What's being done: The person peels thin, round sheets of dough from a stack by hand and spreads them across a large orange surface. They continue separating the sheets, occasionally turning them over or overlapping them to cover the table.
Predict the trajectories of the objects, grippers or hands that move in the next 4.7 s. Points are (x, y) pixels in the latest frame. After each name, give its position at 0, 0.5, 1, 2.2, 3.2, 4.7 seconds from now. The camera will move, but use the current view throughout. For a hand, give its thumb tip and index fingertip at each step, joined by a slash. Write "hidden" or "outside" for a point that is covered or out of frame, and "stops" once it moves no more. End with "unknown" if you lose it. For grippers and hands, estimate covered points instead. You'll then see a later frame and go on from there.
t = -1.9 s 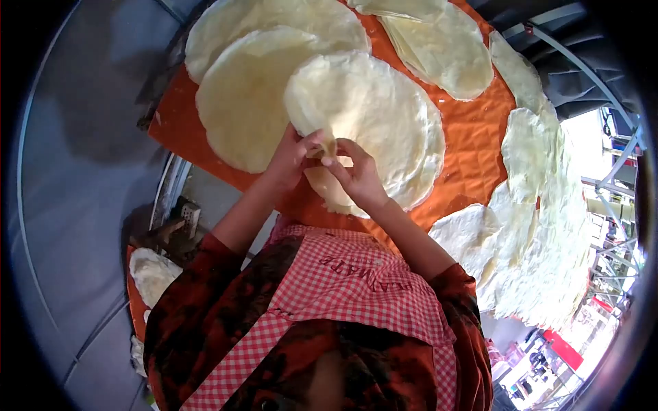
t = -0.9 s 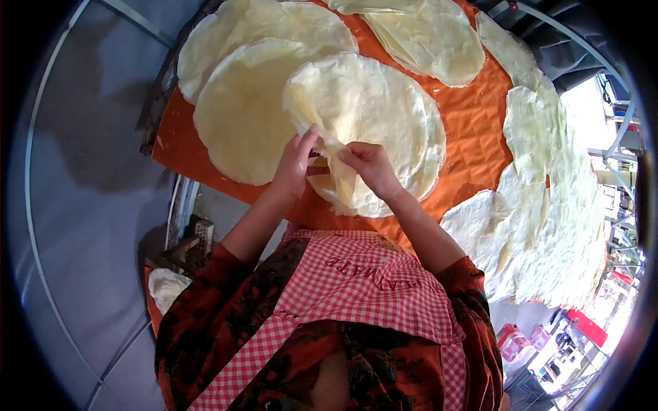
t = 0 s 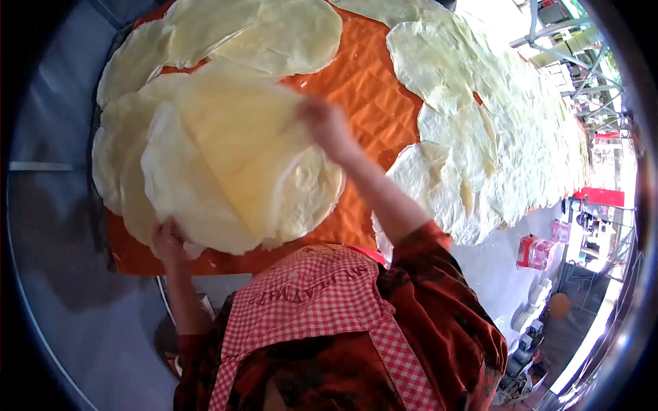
thin round dough sheet: (245, 144) (366, 137) (406, 132) stops
thin round dough sheet: (190, 190) (226, 185) (239, 177) (371, 43) stops
thin round dough sheet: (283, 36) (283, 36) (283, 36) (283, 36) (109, 109) (125, 172)
left hand: (169, 219)/(170, 214) (178, 231)/(177, 218) (182, 238)/(177, 217) (211, 239)/(211, 238) (102, 219)/(114, 193) (138, 217)/(139, 198)
right hand: (302, 119)/(298, 116) (432, 112)/(430, 116) (282, 230)/(286, 179) (305, 58)/(297, 64) (118, 156)/(111, 143) (146, 201)/(136, 188)

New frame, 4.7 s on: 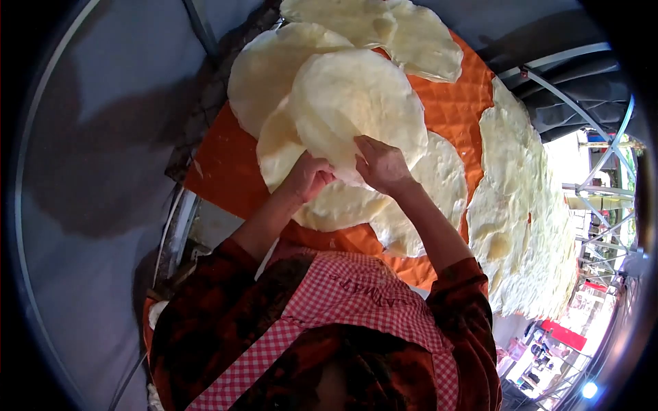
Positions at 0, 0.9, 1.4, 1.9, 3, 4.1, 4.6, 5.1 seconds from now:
thin round dough sheet: (358, 115) (443, 67) (492, 96) (492, 96) (492, 96) hidden hidden hidden
thin round dough sheet: hidden (331, 129) (328, 130) (338, 116) (331, 117) hidden (460, 100) (460, 100)
thin round dough sheet: hidden hidden hidden hidden (330, 175) (467, 115) (458, 167) (458, 167)
thin round dough sheet: (427, 200) (427, 200) (427, 200) (427, 200) (427, 200) (427, 200) (409, 229) (464, 294)
left hand: (331, 162)/(338, 145) (294, 163)/(290, 147) (278, 160)/(291, 150) (304, 139)/(308, 125) (295, 147)/(289, 138) (321, 144)/(331, 134) (317, 225)/(317, 213) (319, 229)/(323, 200)
right hand: (362, 158)/(359, 139) (492, 70)/(494, 73) (465, 118)/(471, 116) (330, 168)/(337, 132) (390, 100)/(392, 98) (530, 166)/(528, 157) (444, 240)/(440, 239) (504, 287)/(504, 283)

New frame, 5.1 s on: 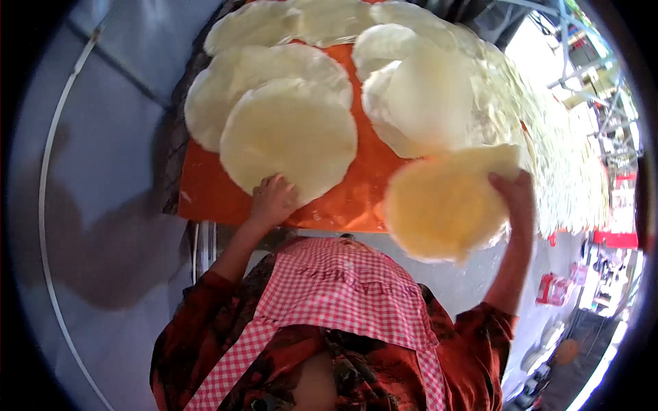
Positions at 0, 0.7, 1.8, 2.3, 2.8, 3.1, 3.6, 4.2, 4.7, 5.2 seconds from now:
thin round dough sheet: (450, 203) (203, 169) (277, 134) (427, 182) (384, 181) stops
thin round dough sheet: hidden hidden (219, 165) (242, 167) (220, 160) (211, 162) (217, 164) (222, 172) (224, 172) (212, 175)
left hand: (291, 204)/(284, 177) (182, 174)/(182, 168) (195, 182)/(201, 180) (181, 199)/(199, 189) (189, 185)/(195, 169) (194, 193)/(200, 183) (207, 216)/(207, 206) (203, 224)/(202, 231) (195, 236)/(194, 242) (178, 187)/(191, 177)
right hand: (493, 177)/(494, 174) (250, 163)/(255, 161) (335, 119)/(332, 117) (460, 223)/(464, 221) (213, 203)/(212, 181) (212, 210)/(207, 185) (215, 225)/(207, 197) (218, 220)/(204, 202) (215, 214)/(207, 207) (208, 225)/(198, 200)

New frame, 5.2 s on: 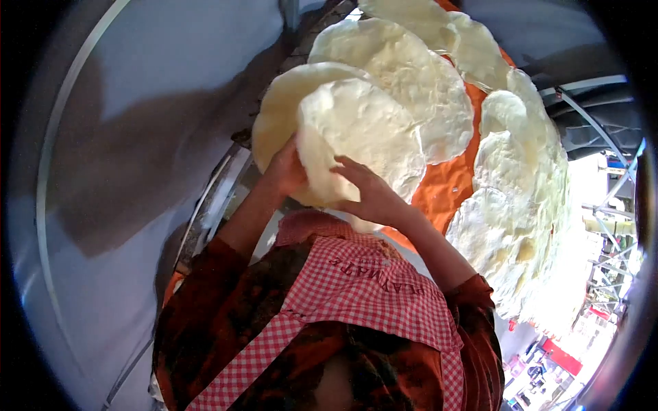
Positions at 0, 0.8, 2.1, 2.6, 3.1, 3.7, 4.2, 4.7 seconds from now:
thin round dough sheet: (360, 149) (391, 154) (481, 172) (467, 183) (542, 234) (568, 168) (509, 161) (509, 161)
thin round dough sheet: hidden hidden (327, 131) (325, 133) (421, 134) (435, 211) (437, 204) (437, 204)
left hand: (297, 131)/(316, 128) (359, 151)/(357, 148) (261, 138)/(269, 128) (268, 157)/(271, 135) (444, 175)/(461, 144) (421, 224)/(429, 208) (344, 201)/(348, 190) (334, 171)/(337, 159)
right hand: (338, 201)/(336, 168) (393, 148)/(391, 135) (508, 154)/(511, 157) (524, 221)/(521, 224) (595, 263)/(594, 256) (620, 199)/(617, 192) (504, 171)/(503, 167) (462, 129)/(463, 132)

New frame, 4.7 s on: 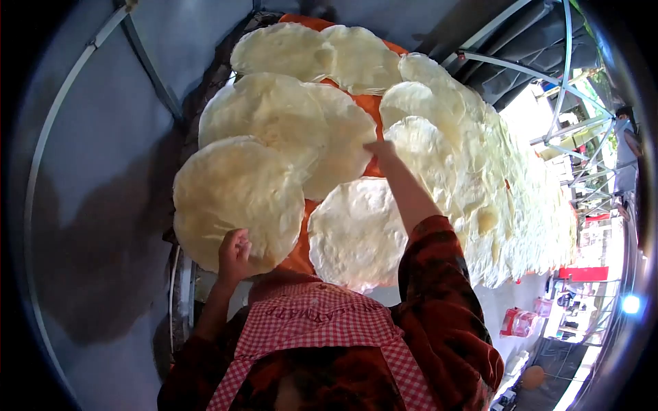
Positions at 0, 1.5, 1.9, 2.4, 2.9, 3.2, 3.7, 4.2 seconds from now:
thin round dough sheet: (344, 139) (406, 157) (425, 117) (392, 103) (384, 124) stops
thin round dough sheet: hidden (250, 191) (254, 187) (255, 185) (258, 168) (362, 96) (436, 155) (436, 155)
left hand: (247, 244)/(245, 232) (223, 237)/(234, 227) (227, 235)/(236, 224) (229, 237)/(229, 226) (244, 202)/(238, 181) (263, 185)/(264, 174) (313, 190)/(313, 182) (331, 177)/(333, 170)
right hand: (365, 144)/(368, 145) (435, 166)/(441, 168) (440, 94)/(439, 96) (447, 123)/(445, 123) (279, 209)/(273, 189) (450, 106)/(446, 101) (417, 169)/(418, 160) (352, 102)/(351, 101)

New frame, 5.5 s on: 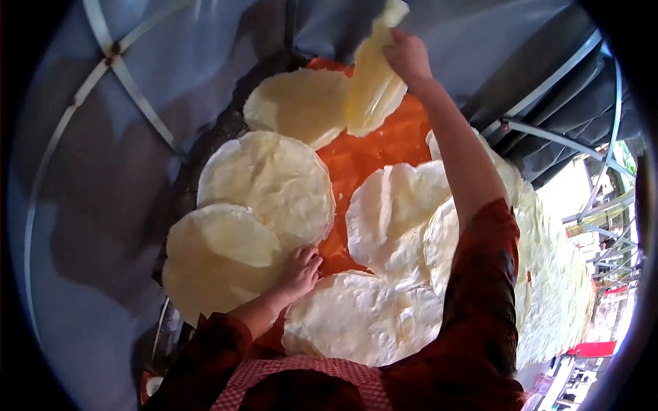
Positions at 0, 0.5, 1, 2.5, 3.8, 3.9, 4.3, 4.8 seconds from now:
small stack of dough sheets: (375, 74) (221, 232) (214, 234) (228, 236) (240, 241) (236, 242) (243, 242) (238, 246)
left hand: (316, 269)/(320, 259) (178, 247)/(195, 237) (164, 244)/(181, 240) (183, 254)/(192, 247) (204, 256)/(184, 223) (209, 258)/(187, 224) (207, 258)/(207, 247) (211, 268)/(208, 260)
right hand: (389, 46)/(387, 37) (229, 295)/(221, 264) (191, 273)/(194, 261) (195, 269)/(204, 249) (225, 266)/(226, 258) (207, 275)/(211, 263) (236, 271)/(236, 269) (230, 276)/(228, 277)

